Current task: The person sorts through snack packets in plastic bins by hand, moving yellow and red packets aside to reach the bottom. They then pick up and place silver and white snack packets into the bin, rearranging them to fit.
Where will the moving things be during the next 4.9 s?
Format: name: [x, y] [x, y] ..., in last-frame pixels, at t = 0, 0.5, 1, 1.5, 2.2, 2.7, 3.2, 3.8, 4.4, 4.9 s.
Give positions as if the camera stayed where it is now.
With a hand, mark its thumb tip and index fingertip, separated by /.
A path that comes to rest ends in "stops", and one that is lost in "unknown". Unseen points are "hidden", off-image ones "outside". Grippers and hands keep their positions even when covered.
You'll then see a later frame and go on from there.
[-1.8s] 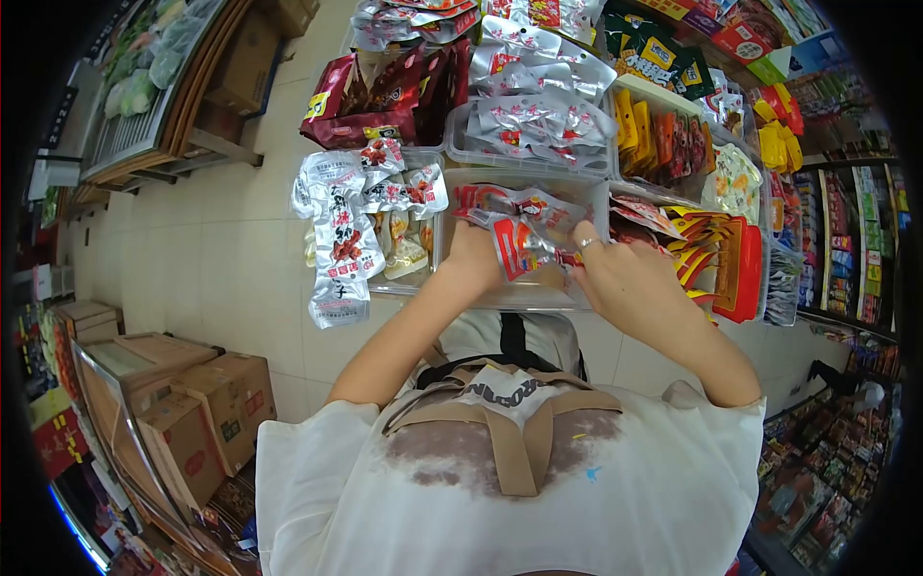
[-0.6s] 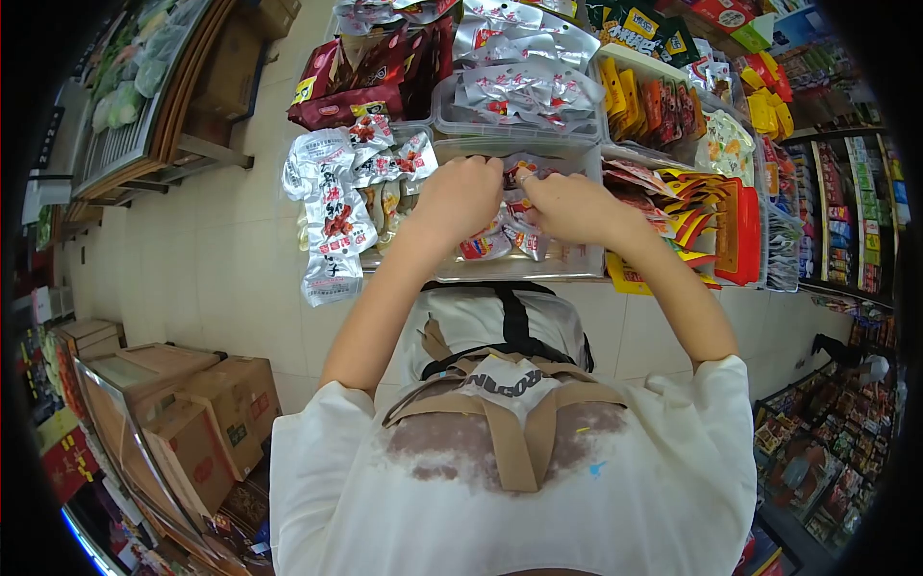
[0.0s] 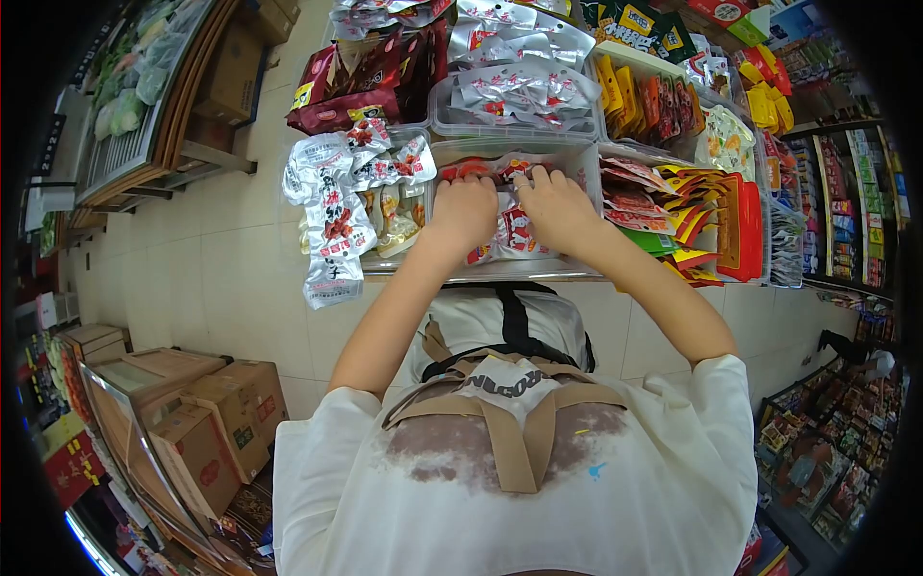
silver and red snack packet: [512, 228] [518, 200] [526, 204] [485, 193] [473, 190] [486, 188] [483, 161] stops
silver and red snack packet: outside outside outside outside outside outside outside outside outside [537, 195]
left hand: [489, 214]/[478, 192] [483, 208]/[479, 189] [499, 204]/[506, 183] [512, 235]/[497, 219] [513, 238]/[500, 217] [511, 240]/[500, 215] [514, 239]/[506, 214] [514, 238]/[512, 213] stops
right hand: [538, 217]/[524, 180] [548, 206]/[537, 169] [529, 194]/[521, 163] [531, 205]/[522, 166] [527, 202]/[511, 164] [545, 197]/[533, 172] [548, 227]/[551, 213] outside outside [615, 227]/[612, 203]

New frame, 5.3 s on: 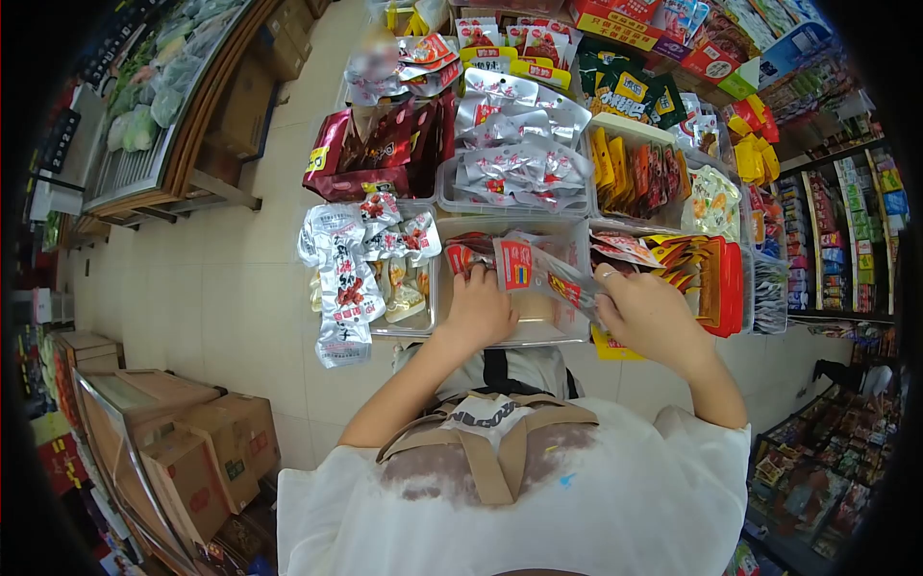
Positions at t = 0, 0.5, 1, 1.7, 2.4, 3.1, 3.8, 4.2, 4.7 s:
silver and red snack packet: [542, 272] [509, 267] [490, 261] [499, 263] [499, 263] [499, 263] hidden hidden hidden
bunch of silver snack packets: [407, 68] [407, 68] [407, 68] [407, 68] [384, 72] [513, 191] [496, 266] [488, 268] [491, 278]
left hand: [513, 314]/[495, 301] [517, 302]/[488, 298] [510, 301]/[489, 287] [525, 299]/[495, 283] [521, 299]/[493, 281] [521, 302]/[493, 278] [519, 315]/[496, 303] [518, 316]/[500, 310] [506, 329]/[495, 322]
right hand: [600, 301]/[602, 281] [562, 299]/[553, 270] [518, 277]/[512, 263] [455, 97]/[455, 86] [419, 58]/[413, 51] [574, 210]/[584, 191] [526, 292]/[529, 263] [515, 300]/[508, 274] [537, 317]/[522, 281]

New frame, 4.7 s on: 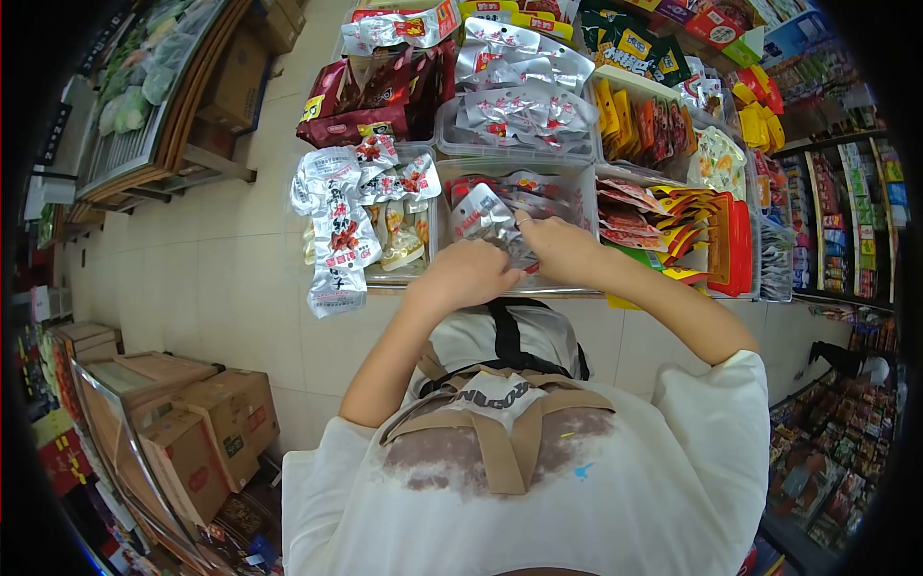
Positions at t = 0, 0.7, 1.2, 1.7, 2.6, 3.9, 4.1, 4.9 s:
bunch of silver snack packets: [493, 225] [511, 235] [514, 237] [507, 233] [493, 238] [532, 222] stops
silver snack packet with orange edge: [399, 27] [399, 27] [399, 27] [399, 27] [399, 27] [409, 25] [418, 27] outside
left hand: [509, 276]/[498, 271] [478, 263]/[485, 235] [478, 270]/[487, 249] [481, 279]/[485, 264] [378, 163]/[397, 141] [366, 39]/[377, 12] [380, 49]/[403, 16] outside
right hand: [542, 265]/[525, 228] [535, 282]/[533, 253] [544, 225]/[535, 192] [548, 249]/[529, 215] [530, 246]/[509, 225] [521, 270]/[495, 218] [533, 267]/[504, 220] [604, 171]/[591, 117]

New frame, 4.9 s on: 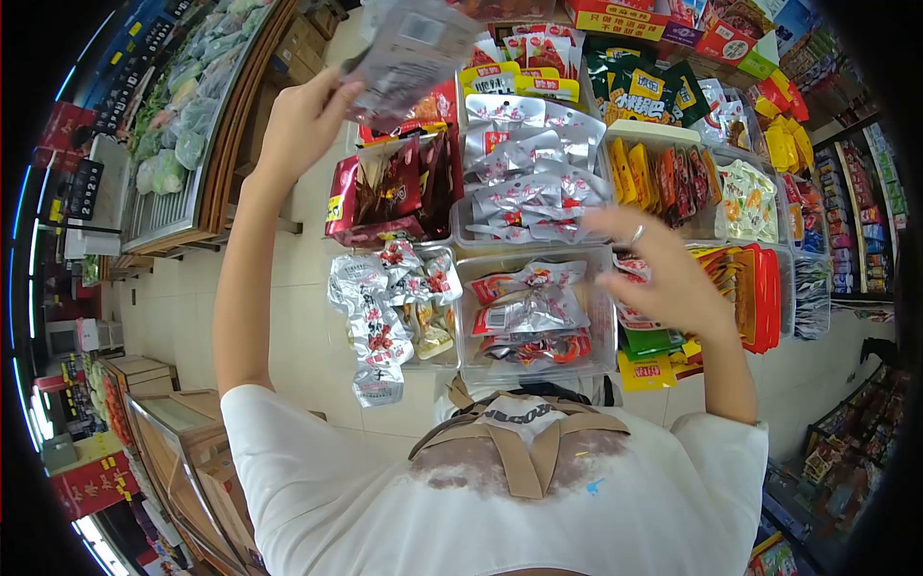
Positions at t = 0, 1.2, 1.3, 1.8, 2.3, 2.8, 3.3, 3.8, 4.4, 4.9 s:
silver snack packet with orange edge: [410, 55] [540, 278] [539, 278] [532, 277] [535, 278] [534, 277] [533, 275] [531, 274] [538, 278] [543, 280]
left hand: [359, 84]/[353, 83] [502, 302]/[502, 289] [499, 296]/[502, 286] [488, 324]/[495, 313] [497, 326]/[500, 318] [488, 285]/[492, 280] [534, 286]/[535, 279] [491, 284]/[514, 255] [554, 283]/[556, 270] [498, 293]/[526, 278]
right hand: [605, 282]/[591, 224] [581, 288]/[577, 286] [578, 293]/[574, 289] [578, 292]/[573, 282] [585, 275]/[582, 267] [576, 295]/[568, 287] [571, 292]/[567, 289] [574, 292]/[568, 289] [579, 303]/[571, 294] [583, 306]/[575, 299]

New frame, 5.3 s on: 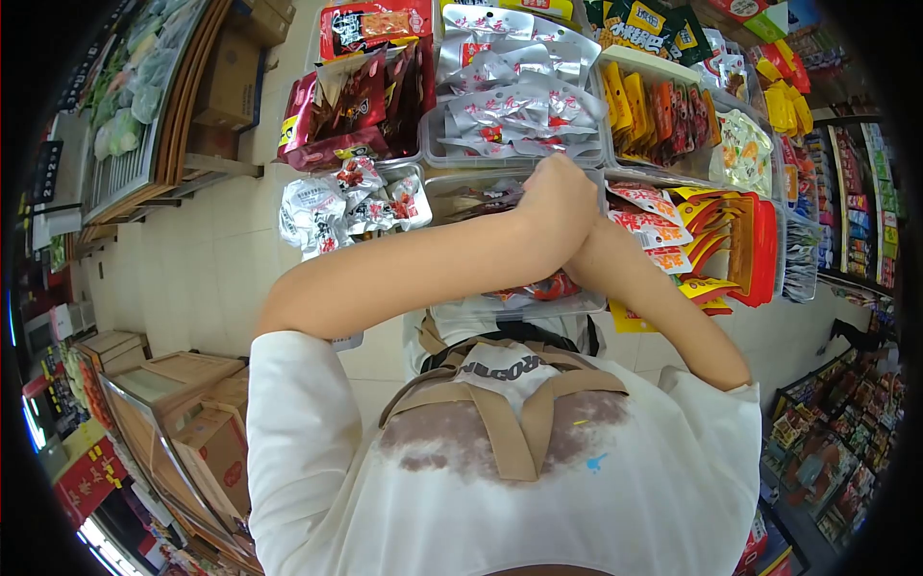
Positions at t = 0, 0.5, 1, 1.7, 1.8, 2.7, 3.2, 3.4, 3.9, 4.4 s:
bunch of silver snack packets: [539, 288] [539, 288] [539, 288] [539, 288] [539, 288] [539, 288] [539, 288] [522, 263] stops
silver snack packet with orange edge: [490, 199] [528, 196] [524, 202] [519, 202] [518, 201] [508, 205] [501, 204] [517, 195] stops
left hand: [551, 216]/[558, 197] [474, 214]/[483, 198] [474, 215]/[480, 204] [479, 232]/[491, 214] [473, 235]/[490, 217] [464, 221]/[479, 202] [450, 227]/[464, 205] [466, 256]/[473, 234] [465, 246]/[463, 237] [489, 262]/[487, 234]
right hand: [559, 244]/[554, 232] [561, 249]/[540, 212] [569, 209]/[552, 181] [565, 211]/[552, 184] [564, 214]/[548, 186] [546, 223]/[542, 212] [552, 223]/[530, 191] [575, 246]/[551, 226] [566, 247]/[561, 238] [559, 257]/[559, 252]

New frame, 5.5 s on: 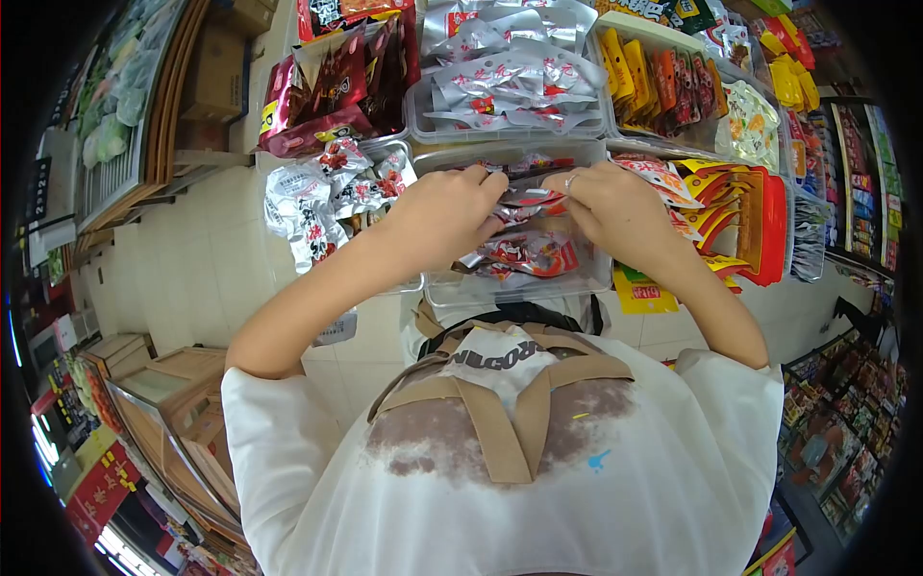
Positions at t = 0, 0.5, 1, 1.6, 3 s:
bunch of silver snack packets: [528, 228] [527, 237] [503, 240] [538, 259] [481, 238]
left hand: [494, 224]/[491, 192] [494, 225]/[493, 211] [461, 266]/[453, 252] [511, 246]/[509, 240] [528, 271]/[529, 263]
right hand: [567, 204]/[558, 192] [566, 242]/[564, 221] [545, 251]/[535, 241] [545, 247]/[542, 226] [582, 277]/[569, 250]

